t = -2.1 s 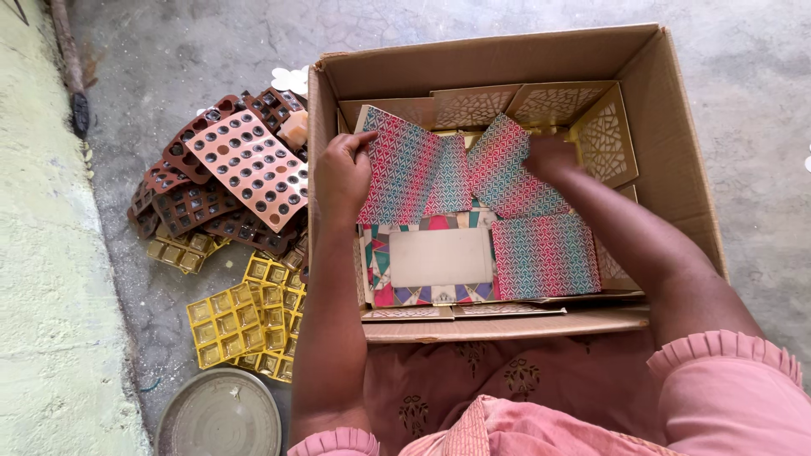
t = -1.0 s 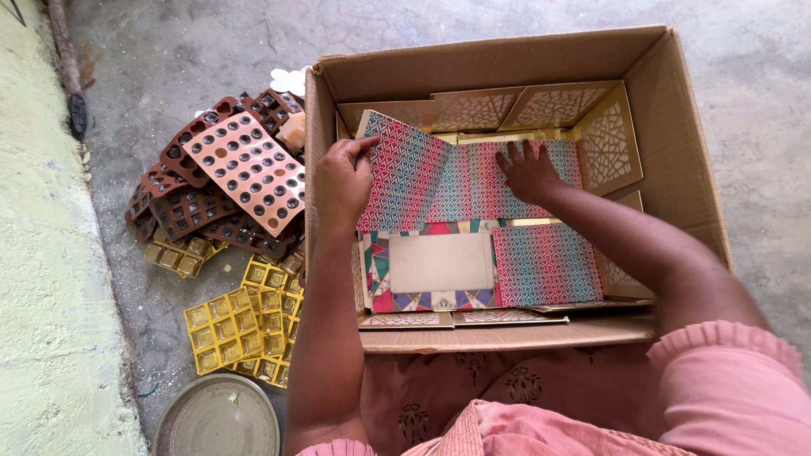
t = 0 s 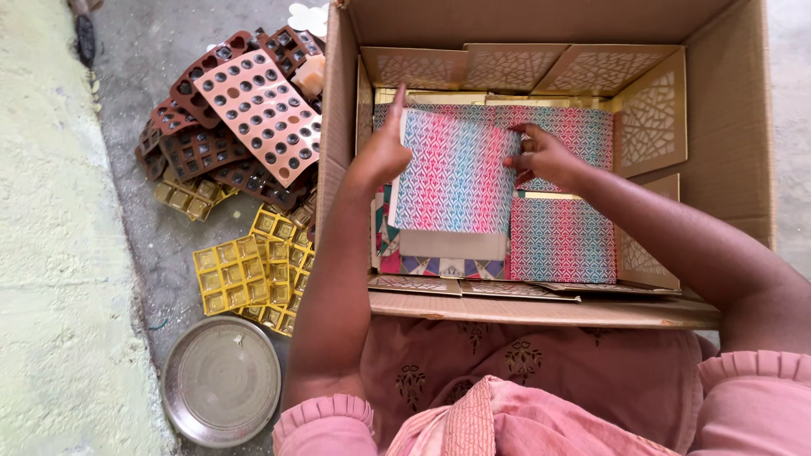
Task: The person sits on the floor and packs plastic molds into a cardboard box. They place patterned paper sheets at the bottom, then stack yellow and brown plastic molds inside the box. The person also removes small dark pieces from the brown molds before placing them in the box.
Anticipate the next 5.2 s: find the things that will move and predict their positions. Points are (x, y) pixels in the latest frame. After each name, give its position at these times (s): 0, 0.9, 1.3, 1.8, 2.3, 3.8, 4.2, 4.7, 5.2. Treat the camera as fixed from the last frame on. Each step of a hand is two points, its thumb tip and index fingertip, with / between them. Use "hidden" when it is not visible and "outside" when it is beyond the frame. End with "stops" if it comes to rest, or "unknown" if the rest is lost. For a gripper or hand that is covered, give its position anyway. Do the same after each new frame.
pink and teal patterned sheet: (454, 174) (448, 236) (428, 221) stops
large gold plastic tray: (281, 272) (281, 272) (281, 272) (281, 272) (281, 272) (281, 272) (282, 282) (233, 314) (330, 212)
small gold plastic tray: (231, 275) (231, 275) (231, 275) (231, 275) (231, 275) (231, 257) (230, 265) (171, 330) (178, 226)
left hand: (396, 162)/(393, 94) (433, 158)/(397, 97) (415, 137)/(390, 91) (226, 150)/(209, 126) (291, 347)/(287, 342) (243, 270)/(251, 294) (250, 274)/(254, 275) (198, 353)/(188, 346) (222, 296)/(205, 262)
right hand: (506, 159)/(511, 128) (491, 216)/(503, 196) (474, 185)/(488, 171) (384, 243)/(394, 213) (415, 280)/(410, 241) (420, 278)/(430, 259) (416, 278)/(429, 258) (421, 287)/(428, 263) (501, 171)/(489, 124)

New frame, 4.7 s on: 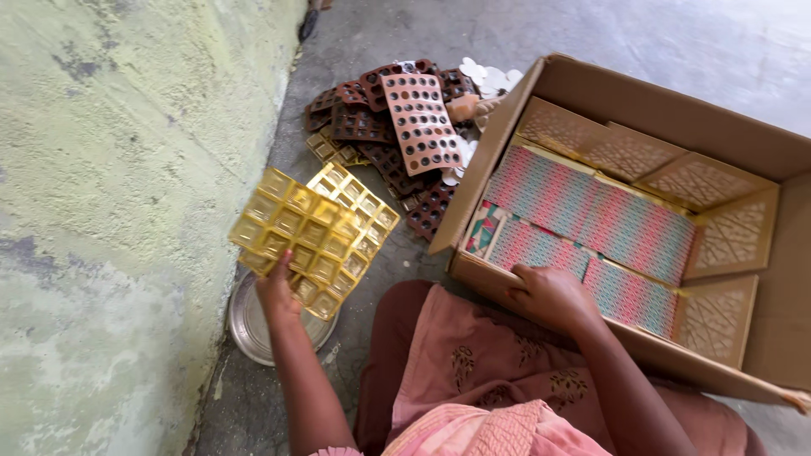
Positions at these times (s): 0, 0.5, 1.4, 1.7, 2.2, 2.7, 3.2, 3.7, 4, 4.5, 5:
large gold plastic tray: (348, 234) (560, 172) (701, 262) (667, 271) (663, 274) (676, 272) stops
small gold plastic tray: (289, 222) (404, 140) (577, 170) (582, 175) (583, 182) (575, 234) (584, 247) (636, 236) (651, 206) (599, 206) (599, 206)
small gold plastic tray: hidden hidden hidden hidden (547, 228) (558, 245) (572, 256) (559, 257) (536, 205) (556, 245) (573, 259)
left hand: (289, 252)/(277, 245) (389, 208)/(384, 180) (551, 153)/(539, 140) (565, 153)/(568, 147) (564, 167)/(564, 156) (574, 210)/(579, 204) (586, 252)/(593, 212) (553, 254)/(576, 217) (524, 206)/(541, 166) (552, 244)/(563, 222) (543, 250)/(560, 214)
right hand: (507, 293)/(518, 280) (643, 230)/(643, 196) (707, 311)/(732, 299) (660, 341)/(664, 310) (639, 341)/(655, 331) (653, 241)/(683, 208) (640, 240)/(628, 242) (681, 222)/(668, 223) (698, 227)/(691, 225) (598, 283)/(611, 247) (611, 264)/(613, 260)

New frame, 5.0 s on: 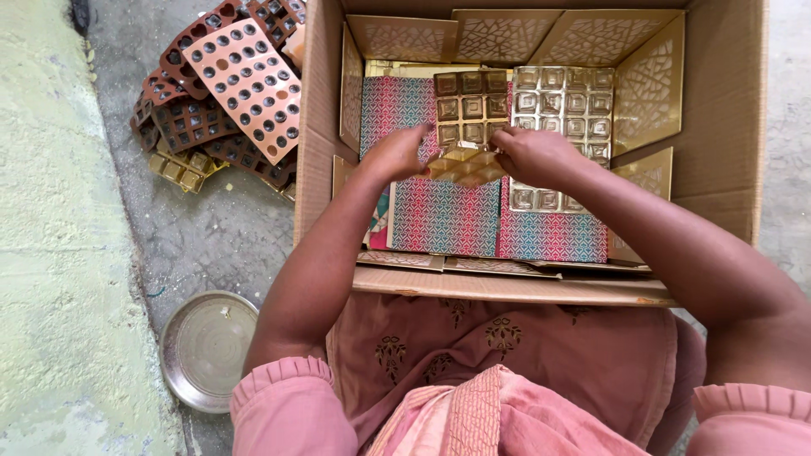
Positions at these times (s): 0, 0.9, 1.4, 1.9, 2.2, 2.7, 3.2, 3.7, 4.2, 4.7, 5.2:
small gold plastic tray: (466, 165) (480, 181) (477, 173) (476, 168) (462, 155) stops
nine-cavity gold plastic tray: (180, 167) (180, 167) (180, 167) (180, 167) (180, 167) (180, 167) (180, 167) (176, 171) (154, 238) (409, 60) (283, 36)
small gold plastic tray: hidden hidden hidden hidden hidden hidden hidden (214, 168) (227, 249) (452, 139) (449, 96)
left hand: (428, 174)/(430, 126) (431, 137)/(413, 89) (433, 134)/(413, 88) (433, 131)/(413, 86) (410, 93)/(398, 66) (201, 125)/(192, 111) (206, 165)/(215, 169) (182, 167)/(192, 176) (155, 276)/(151, 266) (369, 87)/(346, 59) (257, 59)/(249, 39)
right hand: (496, 157)/(500, 149) (492, 219)/(477, 183) (480, 205)/(467, 177) (465, 190)/(483, 165) (455, 170)/(464, 158) (412, 210)/(415, 192) (419, 206)/(422, 183) (427, 208)/(429, 182) (401, 180)/(406, 155) (476, 57)/(450, 52) (454, 92)/(466, 59)

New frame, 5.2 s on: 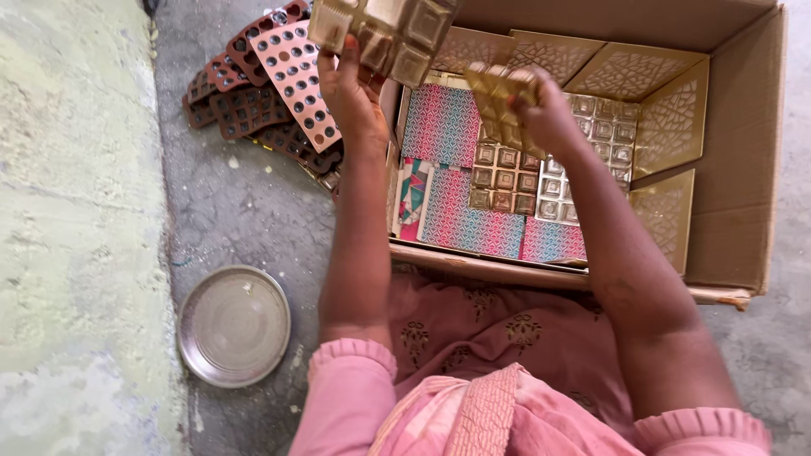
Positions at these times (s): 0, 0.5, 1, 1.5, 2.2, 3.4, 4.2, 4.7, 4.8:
cardboard box: (573, 146) (573, 146) (573, 146) (573, 146) (573, 146) (573, 146) (573, 146) (573, 146) (579, 93)
nine-cavity gold plastic tray: (384, 28) (375, 33) (410, 48) (463, 70) (461, 118) (443, 157) (443, 157) hidden hidden
small gold plastic tray: (504, 108) (462, 109) (451, 111) hidden hidden (448, 93) (448, 93) hidden hidden
left hand: (350, 46)/(343, 29) (346, 50)/(338, 47) (371, 49)/(362, 34) (436, 61)/(419, 48) (441, 69)/(390, 39) (415, 45)/(393, 29) (303, 148)/(302, 146) (324, 188)/(322, 183) (334, 193)/(333, 188)
right hand: (513, 104)/(526, 76) (437, 124)/(434, 99) (426, 136)/(428, 94) (524, 108)/(538, 83) (463, 165)/(466, 136) (445, 222)/(449, 198) (471, 246)/(469, 228) (587, 247)/(584, 209) (595, 239)/(594, 203)

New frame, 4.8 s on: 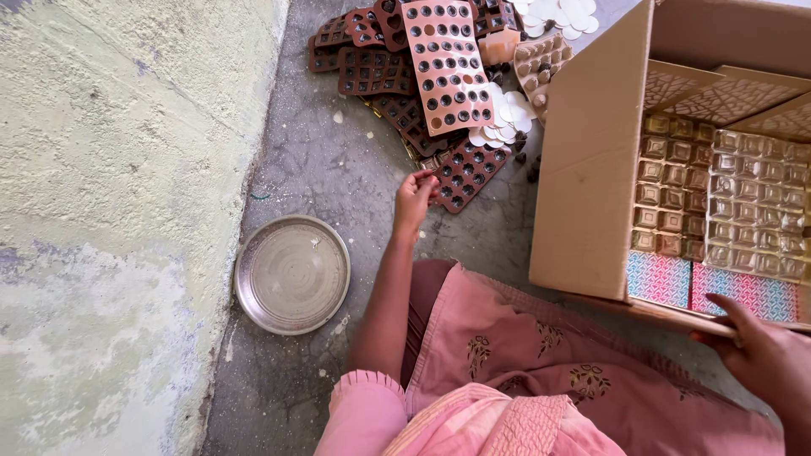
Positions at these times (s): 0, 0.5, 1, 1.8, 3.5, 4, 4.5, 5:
cardboard box: (703, 171) (732, 199) (792, 256) (677, 225) stops
brown square-cavity mold: hidden hidden hidden hidden (336, 34) (354, 57) (381, 68) (417, 65)
reddish-brown shaped-cavity mold: (362, 27) (362, 27) (362, 27) (362, 27) (374, 30) (406, 64) (438, 97) (469, 130)
left hand: (432, 179)/(432, 173) (467, 211)/(468, 202) (486, 209)/(487, 200) (407, 123)/(405, 119) (384, 133)/(379, 132) (389, 130)/(386, 128) (373, 129)/(369, 127) (372, 134)/(369, 132)
right hand: (695, 330)/(708, 294) (756, 361)/(774, 363) (801, 378)/outside (482, 152)/(507, 113) (385, 77)/(397, 25) (355, 73)/(373, 61) (406, 109)/(404, 67) (460, 173)/(456, 146)

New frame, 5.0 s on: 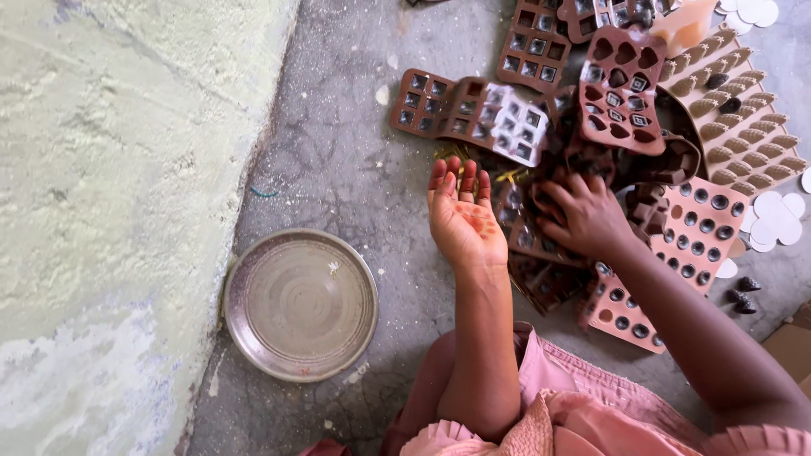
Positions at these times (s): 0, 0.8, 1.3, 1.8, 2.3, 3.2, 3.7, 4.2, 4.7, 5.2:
brown square-cavity mold: (535, 44) (535, 44) (566, 124) (572, 171) (576, 160) (555, 203) (549, 226) stops
brown square-cavity mold: (602, 13) (602, 13) (602, 13) (602, 13) (592, 68) (587, 177) (573, 138) (576, 144) stops
reddish-brown shaped-cavity mold: (577, 171) (587, 271) stops
white flower-shaped paper: hidden hidden hidden hidden hidden hidden hidden (606, 3) (586, 58) (562, 81)
left hand: (447, 177)/(439, 162) (473, 164)/(464, 150) (452, 174)/(448, 159) (463, 169)/(462, 155) (499, 159)/(500, 150) (583, 180)/(572, 164) (615, 182)/(594, 153) (583, 161)/(576, 145) (495, 154)/(491, 138) (485, 148)/(483, 135)

